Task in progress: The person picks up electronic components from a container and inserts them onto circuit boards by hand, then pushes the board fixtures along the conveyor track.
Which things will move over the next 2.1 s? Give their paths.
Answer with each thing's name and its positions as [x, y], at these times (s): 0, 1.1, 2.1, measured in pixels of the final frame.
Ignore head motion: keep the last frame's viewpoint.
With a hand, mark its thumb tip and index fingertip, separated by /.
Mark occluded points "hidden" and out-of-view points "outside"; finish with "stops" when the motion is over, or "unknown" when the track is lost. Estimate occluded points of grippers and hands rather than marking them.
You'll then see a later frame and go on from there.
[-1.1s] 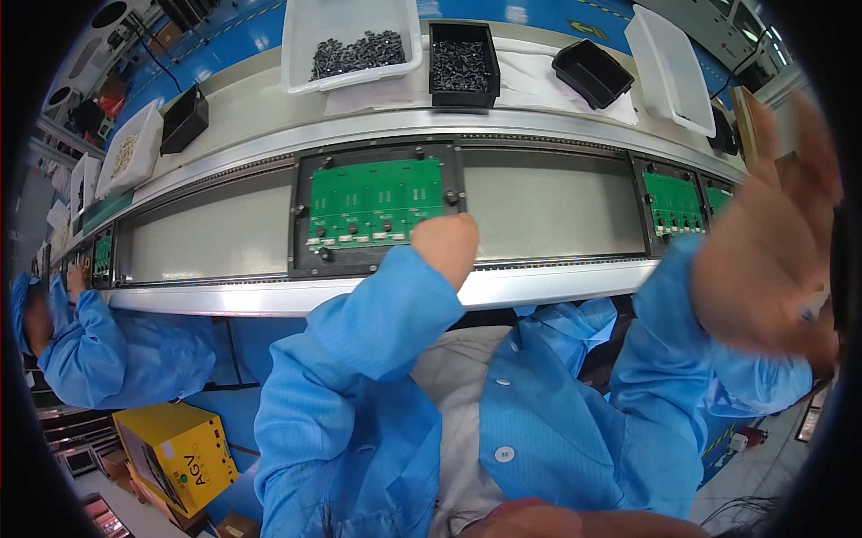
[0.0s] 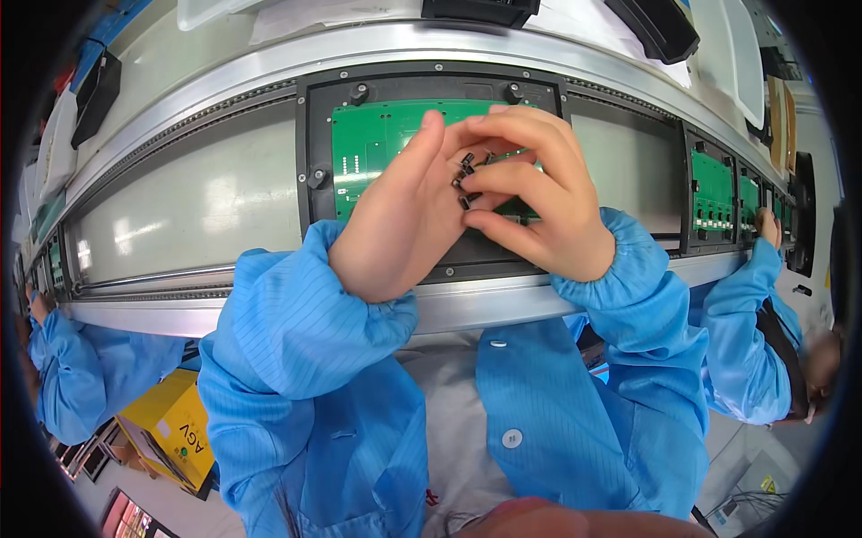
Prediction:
handful of small black components: [465, 178] hidden [444, 174]
left hand: [428, 115]/[517, 127] [465, 168]/[479, 174] [444, 137]/[480, 145]
right hand: [478, 213]/[476, 185] [503, 183]/[515, 174] [579, 174]/[583, 166]

